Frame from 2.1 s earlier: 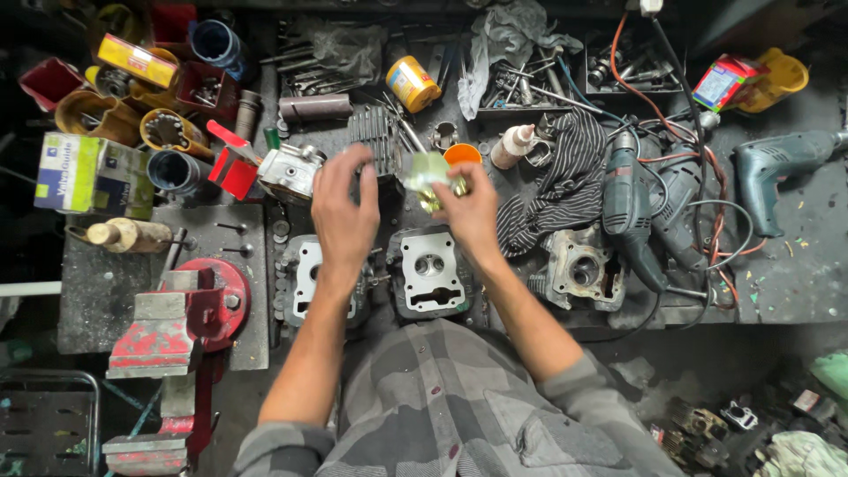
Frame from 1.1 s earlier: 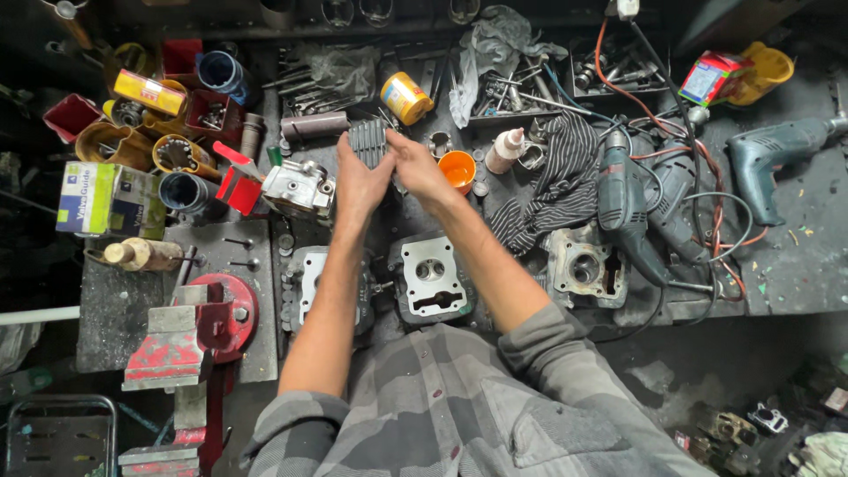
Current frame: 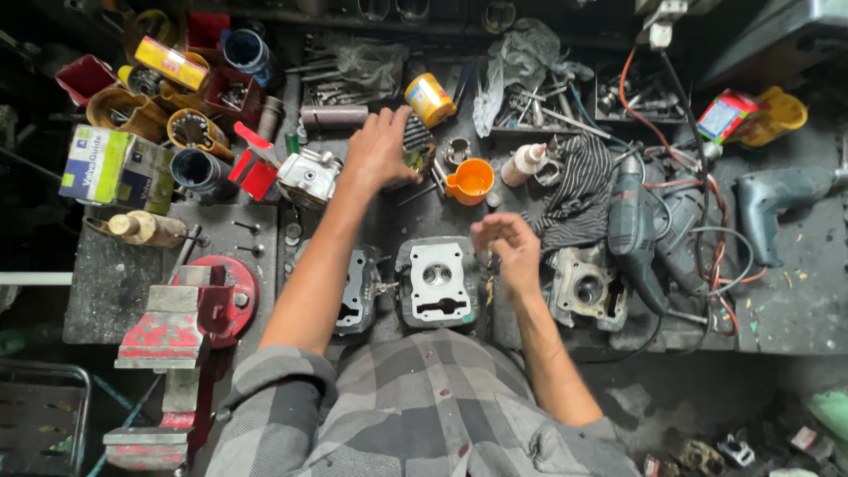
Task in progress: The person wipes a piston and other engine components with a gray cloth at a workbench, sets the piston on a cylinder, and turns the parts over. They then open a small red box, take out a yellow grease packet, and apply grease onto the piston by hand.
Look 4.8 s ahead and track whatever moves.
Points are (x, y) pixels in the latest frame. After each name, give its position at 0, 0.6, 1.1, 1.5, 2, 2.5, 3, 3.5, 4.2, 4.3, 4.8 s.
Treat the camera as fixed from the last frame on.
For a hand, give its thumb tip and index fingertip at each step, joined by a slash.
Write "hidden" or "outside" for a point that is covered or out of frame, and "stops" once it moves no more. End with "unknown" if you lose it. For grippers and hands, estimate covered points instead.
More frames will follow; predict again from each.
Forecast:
small red box: (254, 171) (254, 171) (254, 171) (254, 171) (254, 171) (254, 171) (259, 166) (254, 187) (411, 277) (412, 274) (425, 273)
left hand: (415, 176)/(405, 112) (418, 182)/(416, 108) (384, 271)/(386, 262) (332, 270)/(330, 264) (327, 293)/(324, 291) (323, 262)/(320, 260) (236, 150)/(238, 146) (209, 204)/(185, 183) (257, 399)/(243, 363) (243, 401)/(229, 362) (215, 172)/(189, 108)
right hand: (492, 244)/(488, 221) (471, 242)/(461, 227) (467, 253)/(459, 241) (409, 251)/(395, 242) (438, 240)/(426, 228) (473, 255)/(467, 242) (497, 298)/(490, 291) (502, 296)/(494, 289) (420, 304)/(427, 236) (421, 302)/(429, 233) (430, 302)/(448, 236)

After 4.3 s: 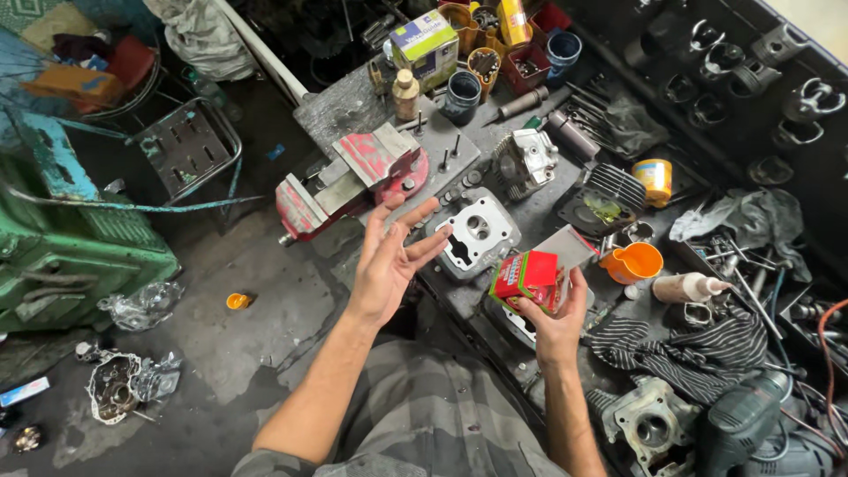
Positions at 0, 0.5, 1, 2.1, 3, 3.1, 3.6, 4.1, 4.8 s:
small red box: (529, 280) (540, 287) (569, 324) (543, 279) (483, 293) (484, 296) (485, 290) (500, 293) (503, 306)
left hand: (395, 224)/(403, 198) (477, 99)/(516, 48) (488, 92)/(547, 67) (508, 256)/(510, 231) (496, 290)/(496, 259) (494, 295)/(495, 263) (487, 284)/(491, 265) (490, 294)/(502, 279) (492, 343)/(523, 294)
right hand: (520, 302)/(569, 264) (529, 307)/(584, 278) (560, 340)/(612, 326) (525, 293)/(558, 262) (513, 296)/(514, 270) (522, 296)/(522, 271) (526, 306)/(534, 286) (537, 299)/(550, 291) (518, 306)/(533, 290)

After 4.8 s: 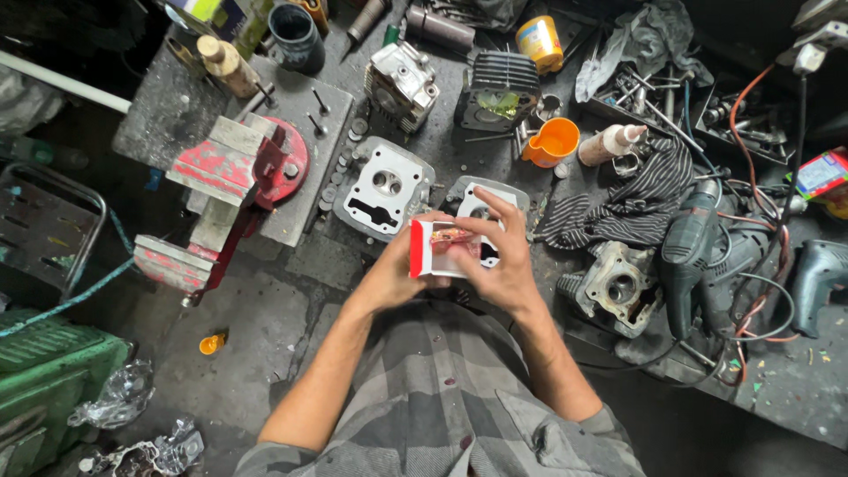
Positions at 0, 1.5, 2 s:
small red box: (443, 249) (472, 270) (508, 297)
left hand: (449, 289)/(455, 230) (446, 271)/(487, 237) (475, 299)/(534, 269)
right hand: (454, 248)/(462, 223) (454, 283)/(461, 270) (477, 301)/(477, 292)

